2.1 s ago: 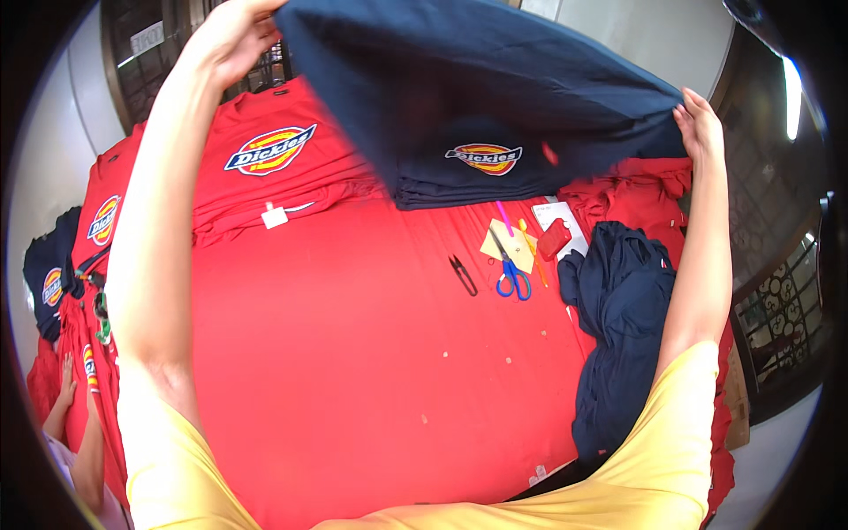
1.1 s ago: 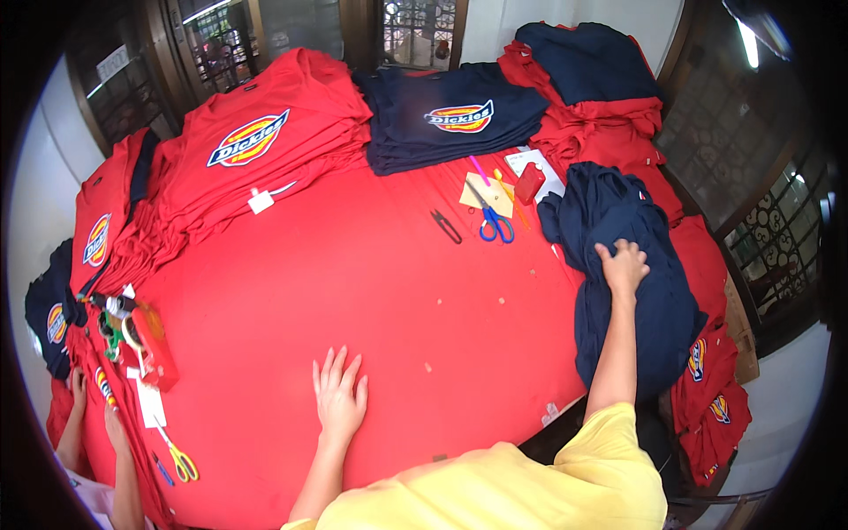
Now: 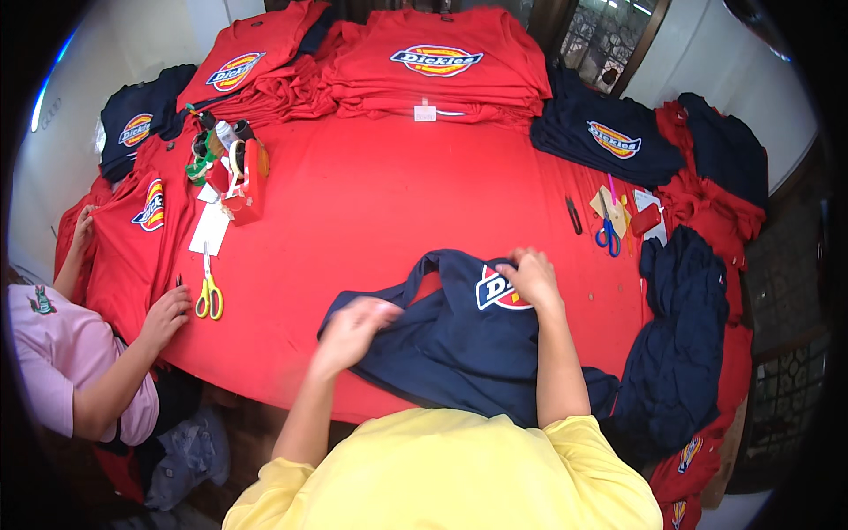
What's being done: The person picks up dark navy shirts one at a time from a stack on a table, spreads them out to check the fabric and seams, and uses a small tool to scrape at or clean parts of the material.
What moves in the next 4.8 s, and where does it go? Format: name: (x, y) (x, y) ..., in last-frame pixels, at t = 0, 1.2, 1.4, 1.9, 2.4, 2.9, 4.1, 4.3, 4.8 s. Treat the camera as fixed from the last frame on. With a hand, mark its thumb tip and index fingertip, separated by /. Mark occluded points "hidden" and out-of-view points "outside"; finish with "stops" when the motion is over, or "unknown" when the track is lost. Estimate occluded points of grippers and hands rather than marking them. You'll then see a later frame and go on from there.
navy Dickies sleeveless shirt: (450, 338) (389, 419) (308, 433) (331, 410) (354, 426) (360, 436) (430, 334) (428, 335) (427, 328)
left hand: (383, 307)/(394, 310) (247, 412)/(289, 403) (183, 507)/(226, 490) (206, 401)/(218, 379) (199, 391)/(224, 386) (213, 417)/(229, 391) (340, 224)/(332, 219) (357, 231)/(347, 226) (354, 214)/(344, 214)
right hand: (504, 269)/(514, 260) (347, 410)/(346, 386) (344, 373)/(350, 362) (441, 398)/(424, 397) (524, 416)/(526, 390) (502, 453)/(493, 429) (530, 229)/(539, 209) (491, 230)/(500, 225) (485, 216)/(499, 215)

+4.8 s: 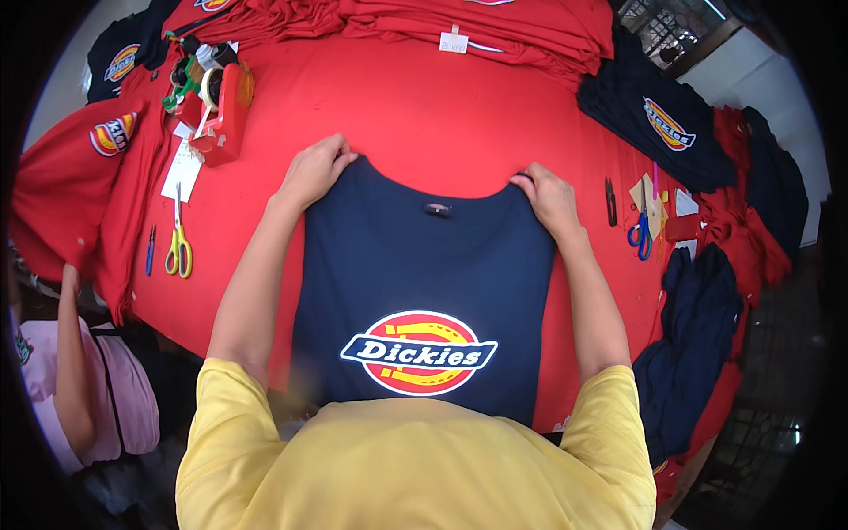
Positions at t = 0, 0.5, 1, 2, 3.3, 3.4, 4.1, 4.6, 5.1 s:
small black thread snips: (611, 201) (611, 201) (611, 201) (611, 201) (440, 213) (456, 203) (408, 197) (432, 205) (425, 209)
left hand: (354, 153)/(341, 152) (359, 151)/(342, 154) (357, 149)/(338, 148) (393, 193)/(374, 184) (408, 206)/(410, 189) stops
right hand: (515, 178)/(531, 180) (527, 180)/(534, 185) (519, 169)/(531, 173) (513, 175)/(534, 178) (437, 214)/(444, 202) (444, 204)/(450, 196) (419, 196)/(423, 191) (431, 210)/(439, 197) (427, 212)/(434, 200)

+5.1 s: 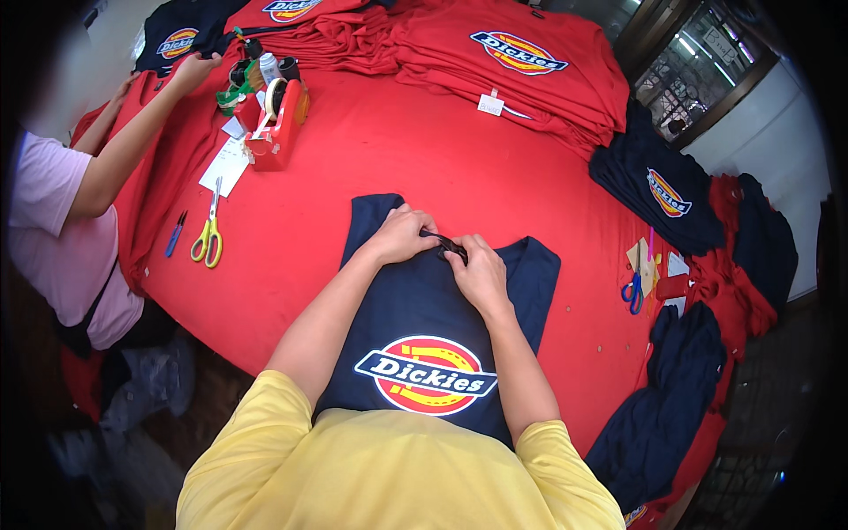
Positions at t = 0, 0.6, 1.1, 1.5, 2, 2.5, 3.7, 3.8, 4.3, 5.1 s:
navy Dickies sleeveless shirt: (428, 329) (428, 330) (433, 331) (434, 330) (435, 332) (425, 334) (451, 360) (447, 360) (450, 350) (453, 339)
small black thread snips: (450, 246) (446, 242) (516, 227) (546, 241) (591, 281) (593, 288) stops
left hand: (433, 244)/(430, 234) (435, 244)/(430, 234) (431, 218)/(430, 215) (394, 195)/(375, 189) (346, 281)/(329, 278) (323, 371)/(306, 356) (334, 345)/(335, 340) (358, 380)/(365, 364) (362, 384)/(353, 378) (408, 347)/(417, 310)
right hand: (449, 252)/(456, 243) (449, 250)/(453, 240) (511, 234)/(522, 222) (546, 239)/(555, 241) (583, 284)/(596, 274) (373, 218)/(375, 205) (394, 388)/(402, 381) (390, 391)/(398, 385) (492, 376)/(501, 368) (536, 361)/(551, 361)

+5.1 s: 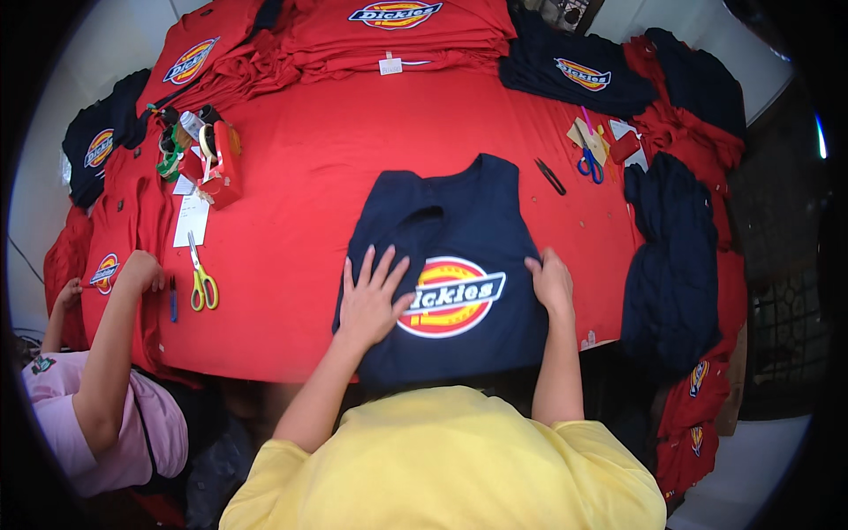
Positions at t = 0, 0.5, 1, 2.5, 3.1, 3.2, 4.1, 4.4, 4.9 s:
navy Dickies sleeveless shirt: (447, 272) (403, 278) (417, 272) (432, 202) (441, 210) (440, 213) (471, 335) (440, 192) (408, 217)
left hand: (410, 294)/(402, 257) (321, 228)/(323, 218) (410, 289)/(401, 269) (353, 325)/(339, 294) (330, 308)/(324, 299) (313, 312)/(308, 302) (179, 440)/(170, 400) (306, 162)/(274, 131) (322, 315)/(339, 281)
right hand: (528, 258)/(543, 253) (428, 268)/(418, 263) (479, 227)/(483, 231) (556, 258)/(552, 250) (556, 289)/(559, 281) (563, 288)/(566, 281) (711, 321)/(696, 307) (530, 132)/(535, 106) (536, 258)/(513, 236)

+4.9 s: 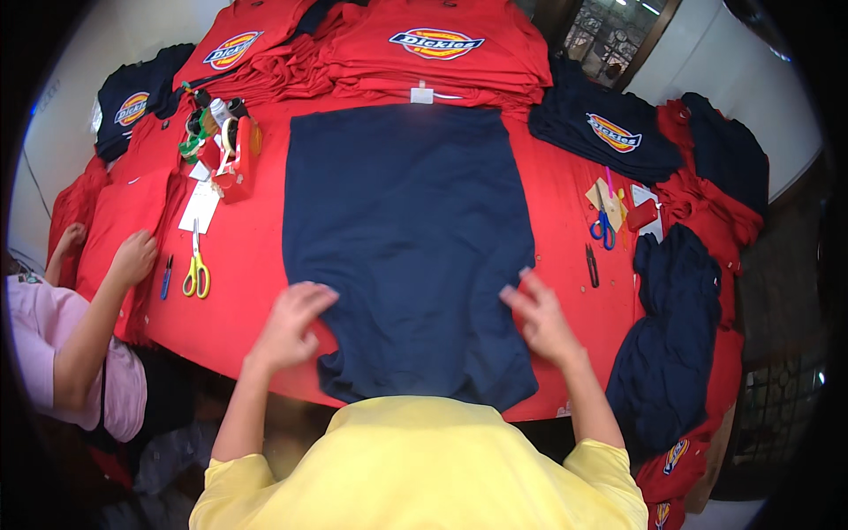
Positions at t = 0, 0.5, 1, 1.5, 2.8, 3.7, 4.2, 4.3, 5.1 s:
navy Dickies sleeveless shirt: (411, 252) (418, 249) (411, 231) (423, 338) (608, 125) stops
navy Dickies sleeveless shirt: hidden hidden hidden hidden (721, 214) (707, 328) (424, 341) (405, 339) (347, 400)
left hand: (305, 330)/(327, 301) (310, 276)/(318, 276) (280, 307)/(275, 299) (129, 200)/(131, 194) (721, 271)/(736, 278) (455, 356)/(463, 337) (305, 303)/(309, 292) (274, 308)/(272, 299) (287, 414)/(285, 402)
right hand: (532, 316)/(512, 291) (535, 281)/(525, 280) (551, 307)/(556, 298) (724, 326)/(727, 314) (675, 186)/(677, 173) (696, 303)/(694, 312) (464, 321)/(464, 301) (471, 340)/(474, 323) (500, 331)/(492, 308)

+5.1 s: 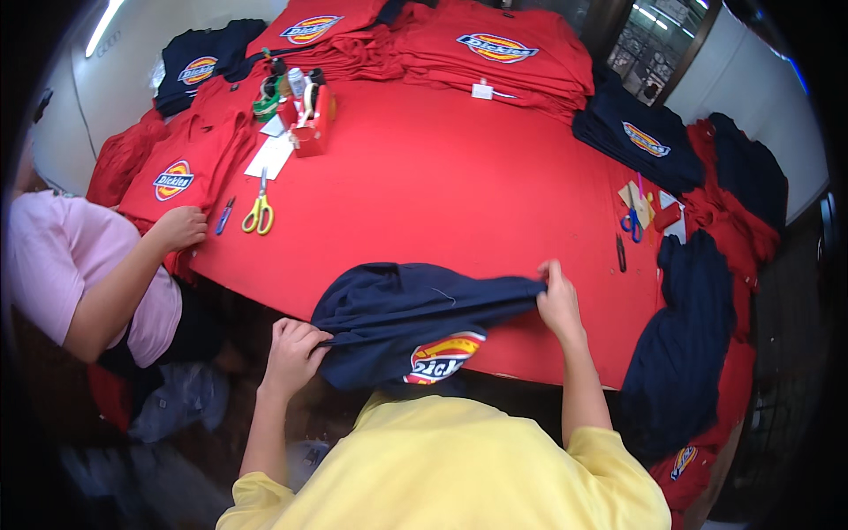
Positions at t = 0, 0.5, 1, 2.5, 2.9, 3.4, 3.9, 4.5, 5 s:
navy Dickies sleeveless shirt: (404, 325) (394, 317) (506, 354) (461, 375) (474, 338) (461, 328) (508, 262) (491, 284) (496, 273)
left hand: (330, 351)/(331, 338) (294, 296)/(287, 293) (370, 328)/(379, 305) (381, 366)/(409, 354) (376, 318)/(400, 316) (343, 315)/(344, 291) (404, 170)/(394, 169) (438, 198)/(429, 193) (443, 188)/(426, 191)
right hand: (538, 295)/(534, 273) (552, 325)/(550, 282) (683, 430)/(694, 434) (560, 446)/(563, 445) (559, 445)/(562, 416) (577, 404)/(589, 378) (624, 216)/(622, 221) (549, 230)/(551, 225) (564, 221)/(568, 221)

